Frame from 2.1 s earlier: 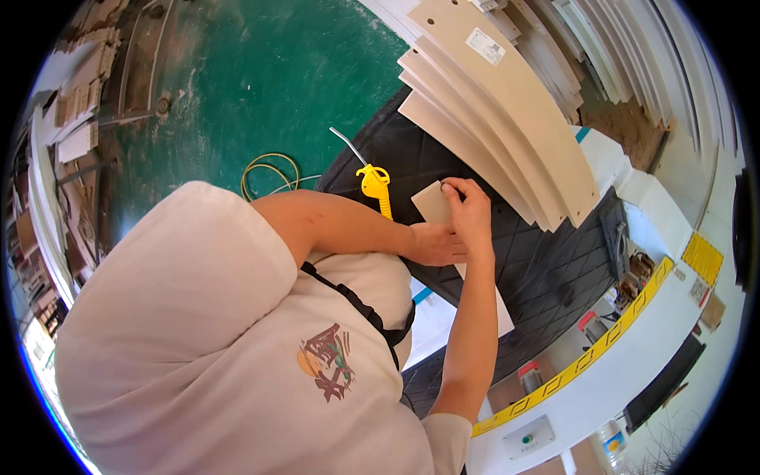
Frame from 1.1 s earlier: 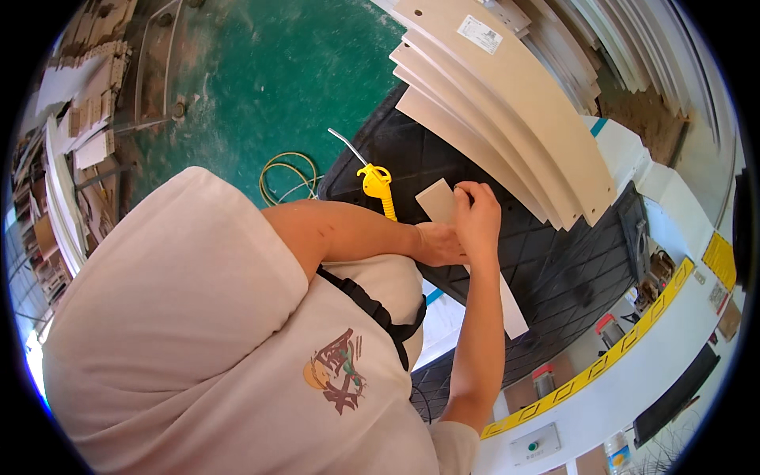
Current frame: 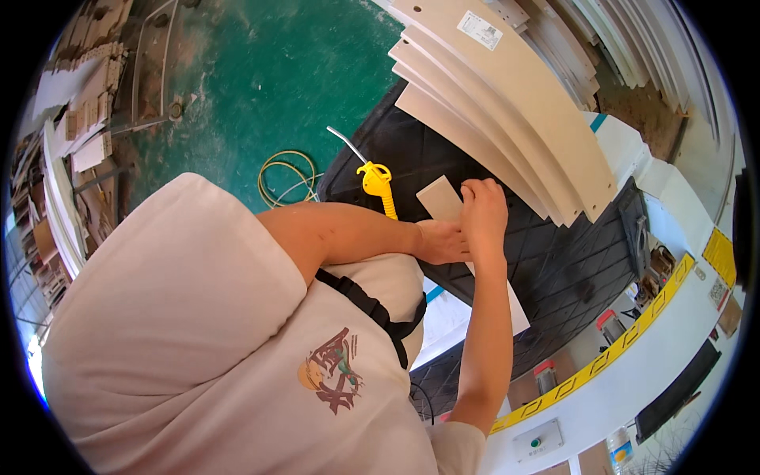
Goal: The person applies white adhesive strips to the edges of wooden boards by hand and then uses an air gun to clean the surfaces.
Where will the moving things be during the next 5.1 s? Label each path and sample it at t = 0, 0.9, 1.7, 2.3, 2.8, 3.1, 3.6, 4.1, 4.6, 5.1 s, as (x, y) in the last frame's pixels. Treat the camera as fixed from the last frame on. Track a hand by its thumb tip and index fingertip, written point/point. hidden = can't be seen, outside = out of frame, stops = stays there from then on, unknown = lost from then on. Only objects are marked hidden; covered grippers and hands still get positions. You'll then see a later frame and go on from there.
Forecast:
narrow wooden board with label: (470, 259) (479, 251) (489, 248) (489, 248) (489, 248) (489, 248) (492, 249) (476, 241) (494, 229) (435, 319)
yellow air gun: (376, 179) (376, 179) (376, 179) (376, 179) (371, 188) (420, 233) (447, 333) (402, 395) (432, 413) (343, 410)
small dark edge scraper: (465, 191) (482, 312) (423, 332) (429, 325) outside hidden hidden hidden hidden hidden
left hand: (460, 248)/(483, 246) (419, 211)/(450, 178) (473, 194)/(483, 184) (405, 89)/(400, 82) (347, 183)/(378, 171) (400, 218)/(420, 214) (441, 254)/(486, 234) (431, 238)/(443, 223) (435, 232)/(444, 211) (438, 288)/(469, 307)
right hand: (466, 183)/(466, 180) (477, 297)/(476, 295) (444, 328)/(442, 320) (445, 316)/(446, 311) (507, 474)/outside (529, 463)/(532, 470) (437, 343)/(431, 314) (410, 408)/(401, 387) (411, 406)/(405, 389) (325, 402)/(326, 386)

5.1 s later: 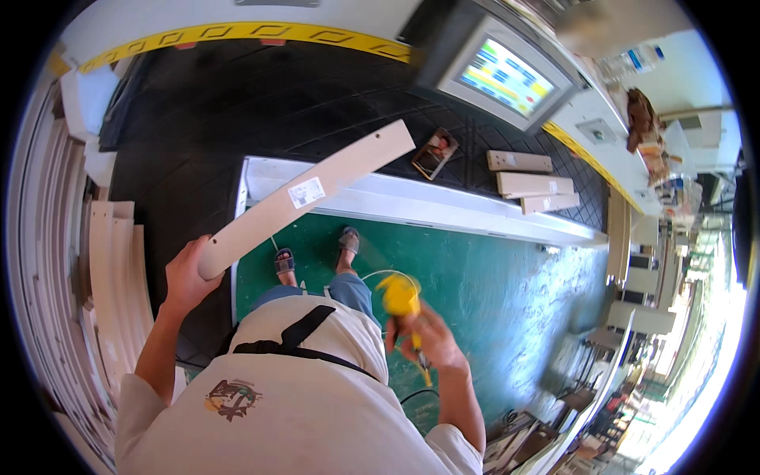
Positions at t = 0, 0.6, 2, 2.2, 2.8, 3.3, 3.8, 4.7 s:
narrow wooden board with label: (309, 190) (428, 160) (511, 176) (514, 166) (508, 161) (511, 164) (515, 163) (521, 163)
yellow air gun: (400, 296) (517, 347) (545, 289) (555, 270) (527, 223) (520, 210) stops
left hand: (219, 271)/(210, 236) (389, 230)/(382, 186) (501, 192)/(503, 165) (511, 184)/(504, 157) (500, 183)/(495, 156) (507, 183)/(498, 160) (508, 180)/(501, 159) (514, 178)/(508, 155)
right hand: (403, 319)/(390, 316) (520, 356)/(520, 344) (541, 308)/(525, 293) (549, 286)/(539, 275) (519, 245)/(518, 228) (509, 237)/(518, 216) stops

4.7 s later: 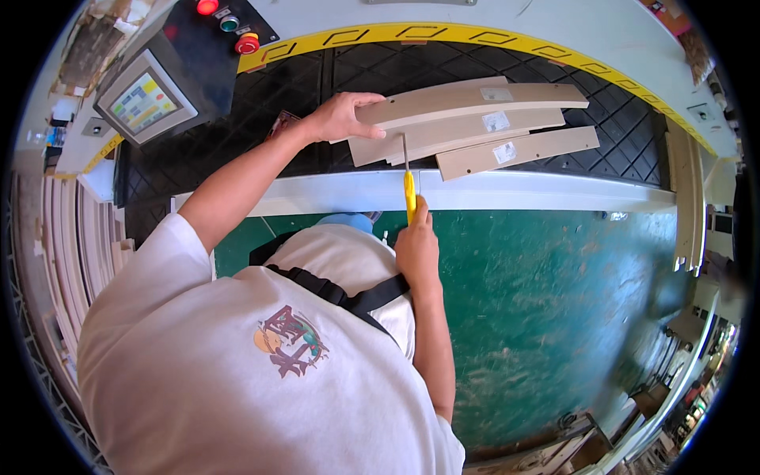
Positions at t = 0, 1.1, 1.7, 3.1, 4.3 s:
narrow wooden board with label: (473, 102) (460, 130) (463, 132) (472, 133) (453, 138)
yellow air gun: (410, 188) (488, 221) (518, 170) (488, 306) (204, 243)
left hand: (382, 136)/(385, 104) (376, 165)/(373, 125) (377, 165)/(377, 127) (391, 163)/(390, 130) (209, 244)/(222, 245)
right hand: (409, 227)/(421, 195) (478, 245)/(495, 228) (510, 193)/(522, 185) (470, 320)/(475, 309) (77, 135)/(75, 128)

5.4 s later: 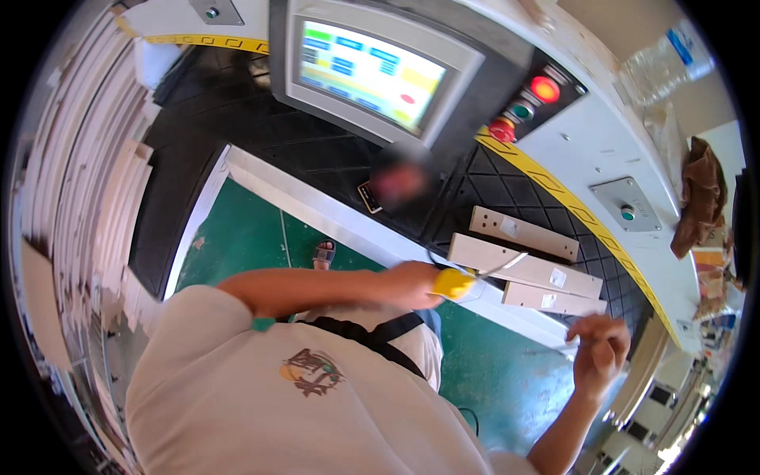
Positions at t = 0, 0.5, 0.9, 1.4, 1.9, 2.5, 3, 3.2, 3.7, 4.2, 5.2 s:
yellow air gun: (451, 283) (538, 265) (523, 261) (521, 262) (520, 261) (519, 258) (524, 253) (541, 258) (542, 281) (282, 252) (219, 206)
small dark edge scraper: hidden (573, 337) (587, 304) (587, 283) (587, 282) (587, 279) (579, 332) (550, 354) (525, 353) (364, 263) hidden
left hand: (439, 302)/(447, 288) (525, 283)/(524, 262) (511, 277)/(508, 258) (508, 280)/(505, 259) (510, 277)/(505, 258) (509, 275)/(506, 255) (513, 277)/(508, 258) (519, 277)/(520, 262) (523, 300)/(516, 288) (300, 263)/(302, 268) (230, 214)/(242, 233)
right hand: (598, 343)/(592, 332) (584, 327)/(579, 324) (591, 296)/(587, 293) (590, 275)/(586, 276) (589, 274)/(585, 276) (592, 274)/(589, 274) (584, 317)/(579, 323) (554, 338)/(551, 340) (523, 343)/(521, 342) (350, 248)/(338, 243) (216, 240)/(232, 218)

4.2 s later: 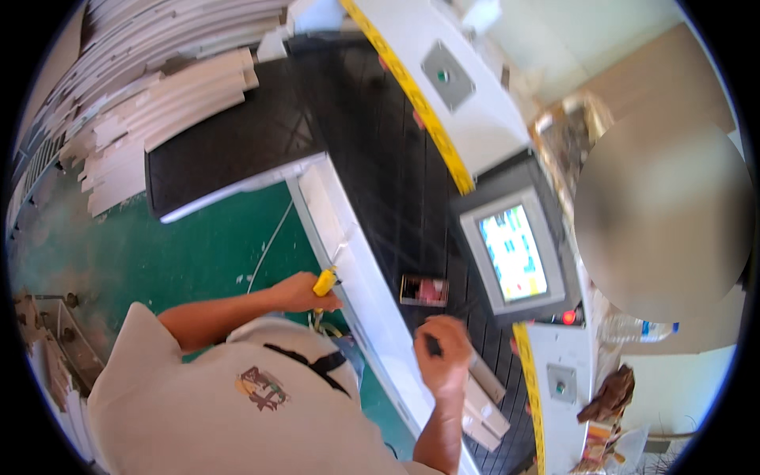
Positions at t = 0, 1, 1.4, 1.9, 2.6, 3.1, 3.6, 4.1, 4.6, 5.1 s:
yellow air gun: (324, 283) (291, 201) (276, 309) (233, 328) (251, 333) (256, 315) (278, 288) (286, 295) (290, 294) (275, 226)
left hand: (338, 303)/(329, 304) (297, 217)/(291, 238) (261, 261)/(261, 256) (262, 228)/(275, 232) (305, 222)/(306, 220) (301, 222)/(301, 215) (292, 219)/(293, 211) (299, 227)/(300, 215) (253, 149)/(269, 130) (166, 116)/(166, 90)
right hand: (423, 330)/(426, 326) (278, 232)/(296, 221) (260, 317)/(256, 309) (218, 334)/(219, 331) (231, 331)/(239, 328) (235, 317)/(242, 315) (267, 294)/(264, 297) (275, 302)/(273, 300) (283, 303)/(280, 301) (269, 244)/(263, 229)

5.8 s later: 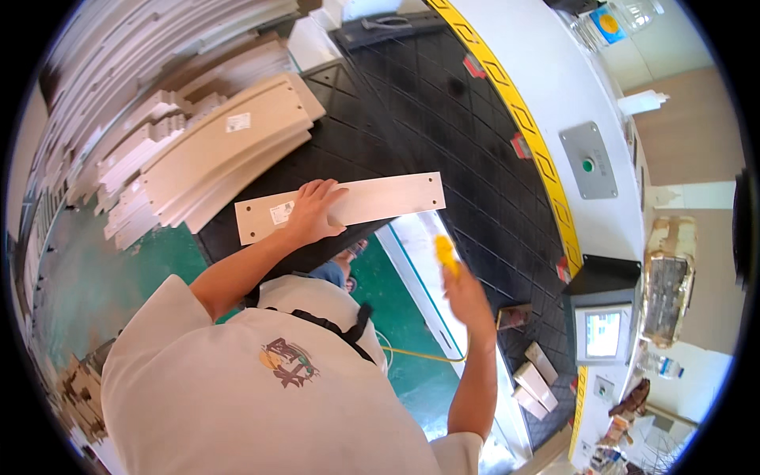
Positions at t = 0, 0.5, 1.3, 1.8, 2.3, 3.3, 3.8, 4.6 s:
wide wooden board with corner holes: (344, 202) (366, 205) (401, 205) (403, 188) (380, 196) (386, 201) (379, 190) (394, 173)
yellow air gun: (445, 251) (488, 234) (354, 272) (348, 274) (461, 221) (374, 287) (409, 248) (381, 251)
left hand: (340, 225)/(346, 188) (289, 236)/(288, 193) (309, 241)/(305, 197) (301, 199)/(305, 208) (286, 203)/(283, 228) (309, 256)/(305, 219) (287, 227)/(279, 228) (317, 233)/(302, 197)
right hand: (447, 271)/(447, 275) (486, 250)/(484, 259) (365, 293)/(372, 283) (357, 303)/(361, 283) (458, 237)/(466, 238) (391, 299)/(398, 287) (414, 257)/(421, 252) (385, 277)/(388, 275)

